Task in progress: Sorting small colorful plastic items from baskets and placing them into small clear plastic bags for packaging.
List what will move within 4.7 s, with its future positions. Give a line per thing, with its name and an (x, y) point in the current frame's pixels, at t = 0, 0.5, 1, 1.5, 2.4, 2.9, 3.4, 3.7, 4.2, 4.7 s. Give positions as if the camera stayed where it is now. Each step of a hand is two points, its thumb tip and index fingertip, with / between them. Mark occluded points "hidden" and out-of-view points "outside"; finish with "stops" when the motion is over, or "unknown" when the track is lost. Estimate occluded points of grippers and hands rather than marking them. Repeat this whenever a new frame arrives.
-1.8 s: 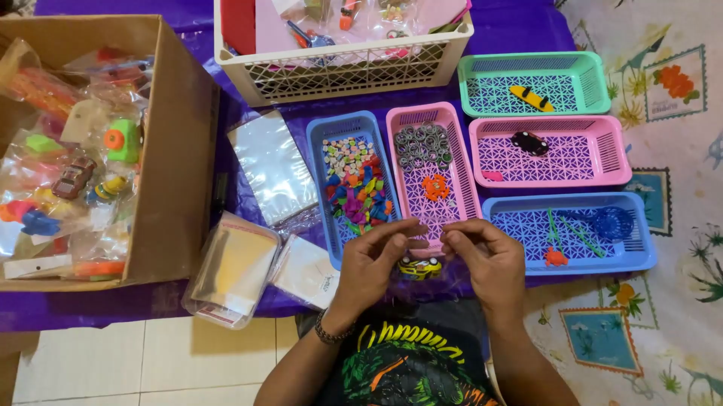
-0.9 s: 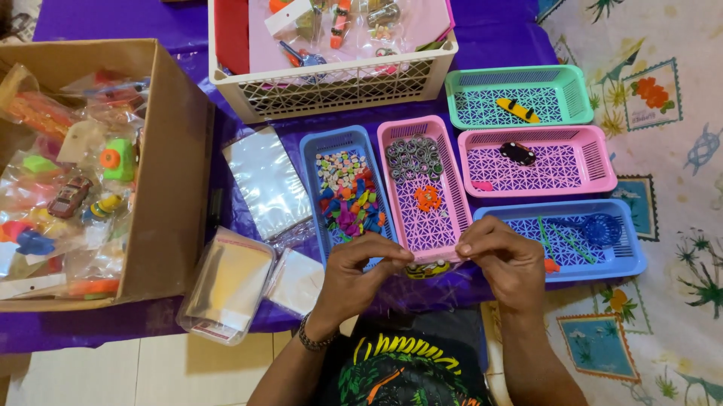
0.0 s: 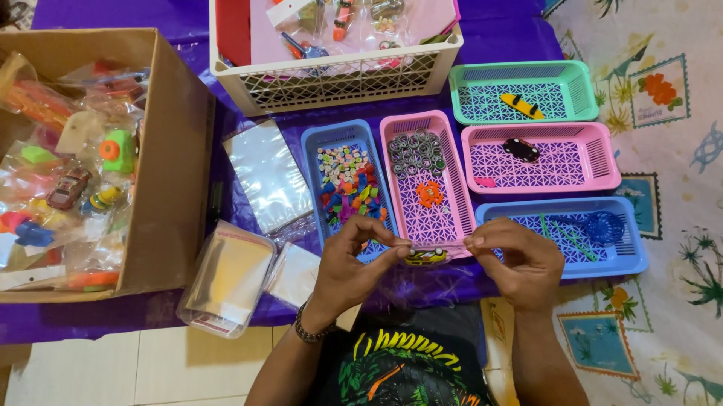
yellow toy car in a clear bag: (427, 256) (437, 259) (432, 269) (434, 298) (424, 268) (426, 264) (429, 255) (422, 257) (325, 249) (210, 244)
left hand: (405, 250)/(391, 235) (432, 254)/(430, 219) (429, 269)/(430, 236) (400, 278)/(418, 226) (415, 250)/(427, 253) (412, 249)/(424, 248) (413, 216)/(421, 242) (403, 220)/(408, 245) (307, 264)/(300, 249) (172, 262)/(175, 240)
right hand: (467, 244)/(472, 244) (458, 246)/(472, 230) (443, 264)/(446, 238) (454, 254)/(448, 225) (435, 234)/(427, 246) (446, 235)/(431, 242) (454, 217)/(437, 238) (442, 223)/(425, 229) (326, 258)/(342, 219) (213, 254)/(193, 235)

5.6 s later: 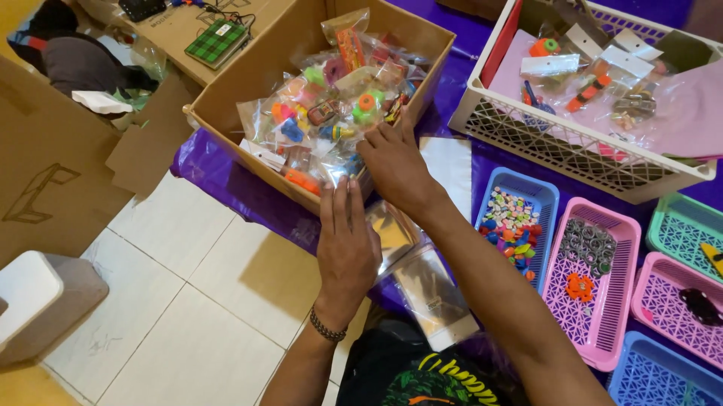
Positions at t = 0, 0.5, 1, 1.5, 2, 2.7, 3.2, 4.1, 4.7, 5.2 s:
yellow toy car in a clear bag: (394, 111) (393, 106) (382, 166) stops
small clear plastic bag: hidden hidden hidden hidden hidden (418, 246) (539, 344) (599, 369) (619, 352) (607, 354)
left hand: (365, 218)/(354, 183) (367, 218)/(354, 181) (368, 220)/(354, 182) (402, 244)/(375, 205) (476, 305)/(481, 295) (423, 250)/(421, 245) (555, 345)/(563, 335) (585, 326)/(583, 328) (618, 342)/(610, 340) (608, 336)/(598, 327)
right hand: (368, 155)/(363, 151) (356, 161)/(350, 142) (334, 164)/(358, 149) (433, 260)/(432, 243) (529, 336)/(531, 319) (501, 342)/(494, 324) (557, 334)/(554, 322) (658, 361)/(646, 347) (627, 359)/(644, 343) (618, 371)/(613, 352)

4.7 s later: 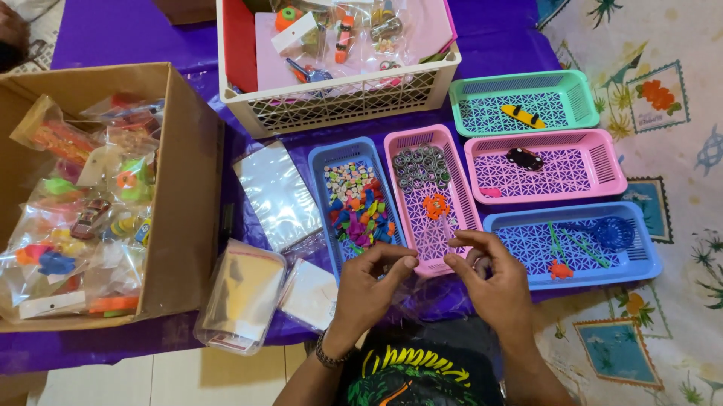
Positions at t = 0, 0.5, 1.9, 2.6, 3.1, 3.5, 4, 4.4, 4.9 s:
orange toy car with black underside: (524, 159) (524, 159) (524, 159) (524, 159) (524, 159) (524, 159) (524, 159) (526, 160) (468, 266)
small clear plastic bag: (433, 259) (429, 266) (428, 252) (418, 246) (422, 239) (409, 248) (400, 246) (403, 254) (397, 248)
left hand: (414, 258)/(417, 256) (408, 257)/(405, 251) (422, 302)/(393, 214) (399, 240)/(403, 214) (395, 237)/(399, 212) (396, 252)/(377, 202) (383, 235)/(374, 204) (403, 245)/(385, 204) (398, 239)/(385, 209)
right hand: (448, 258)/(455, 235) (450, 271)/(443, 256) (441, 263)/(450, 239) (436, 269)/(438, 245) (440, 265)/(444, 243) (433, 273)/(442, 235) (483, 250)/(480, 237) (525, 167)/(534, 153) (465, 285)/(476, 263)

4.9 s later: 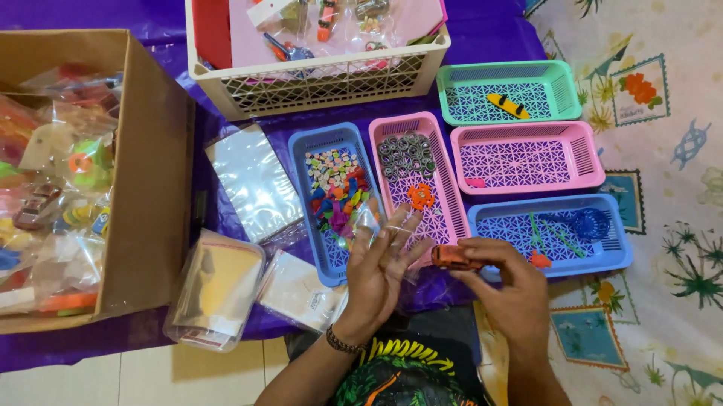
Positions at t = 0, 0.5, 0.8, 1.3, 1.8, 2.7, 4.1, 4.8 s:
orange toy car with black underside: (454, 257) (418, 253) (415, 245) (406, 243) (395, 240) (399, 239) (395, 229) (377, 234)
small clear plastic bag: (384, 239) (391, 242) (400, 236) (398, 239) (395, 240) (411, 245) (406, 236) (399, 239)
left hand: (386, 231)/(372, 198) (391, 236)/(382, 200) (409, 247)/(392, 202) (414, 249)/(373, 198) (420, 251)/(384, 201) (420, 257)/(405, 204) (413, 251)/(420, 215) (406, 251)/(406, 211)
right hand: (453, 277)/(465, 255) (434, 270)/(431, 255) (432, 266)/(435, 258) (436, 266)/(426, 251) (435, 277)/(412, 245) (440, 278)/(424, 263) (433, 283)/(408, 249) (424, 285)/(417, 269)

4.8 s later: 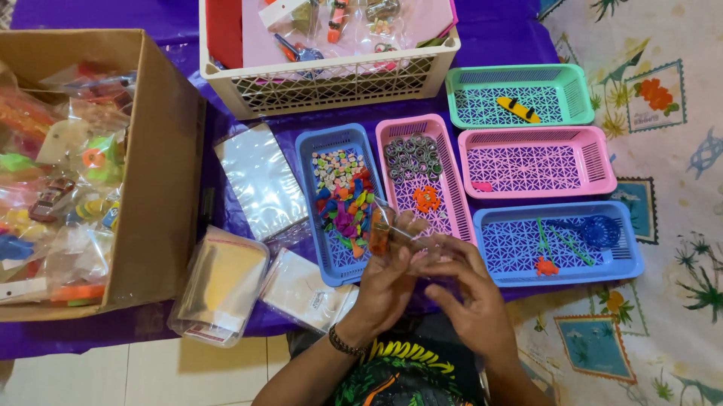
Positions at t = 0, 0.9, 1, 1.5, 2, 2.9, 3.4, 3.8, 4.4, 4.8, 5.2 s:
orange toy car with black underside: (380, 235) (436, 261) (438, 261) (442, 267) (426, 280) (422, 278) (431, 291) (434, 293) (430, 290) (426, 287) (425, 303)
small clear plastic bag: (402, 240) (441, 245) (444, 241) (446, 242) (429, 256) (425, 259) (431, 271) (435, 276) (436, 277) (431, 279) (428, 291)
left hand: (409, 253)/(411, 213) (415, 251)/(430, 240) (417, 249)/(433, 241) (397, 237)/(412, 224) (414, 243)/(428, 237) (410, 238)/(425, 227) (436, 252)/(446, 241) (439, 259)/(443, 244) (437, 261)/(445, 254) (430, 256)/(441, 243) (432, 259)/(439, 245)
right hand: (426, 287)/(419, 271) (467, 245)/(470, 249) (473, 241)/(474, 245) (478, 237)/(478, 242) (454, 244)/(453, 251) (450, 250)/(452, 235) (446, 241)/(449, 232) (449, 243)/(459, 234) (455, 235)/(460, 222) (444, 249)/(444, 239) (445, 248)/(444, 249)

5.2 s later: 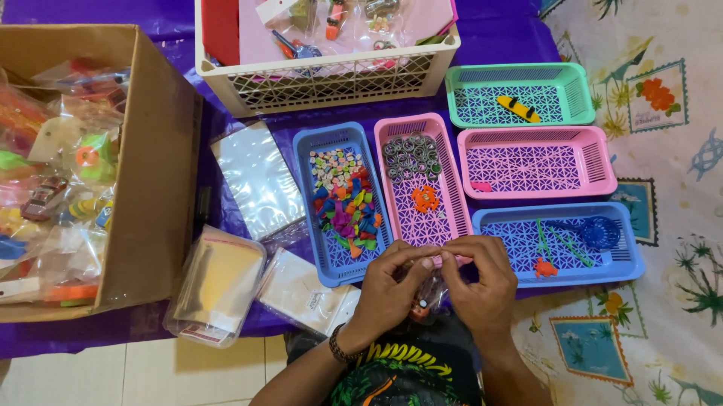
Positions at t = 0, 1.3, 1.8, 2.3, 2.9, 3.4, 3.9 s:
orange toy car with black underside: (424, 306) (377, 257) (384, 259) stops
small clear plastic bag: (427, 293) (372, 243) (380, 245) stops
left hand: (430, 261)/(439, 247) (352, 230)/(365, 210) (365, 237)/(380, 222) (369, 239)/(386, 223) (370, 239)/(387, 223) (369, 240)/(386, 223) (364, 239)/(382, 222)
right hand: (445, 250)/(443, 251) (411, 305)/(411, 291) (413, 309)/(401, 304) (412, 307)/(403, 304) (404, 311)/(405, 303) (409, 313)/(407, 307) (447, 307)/(452, 331)

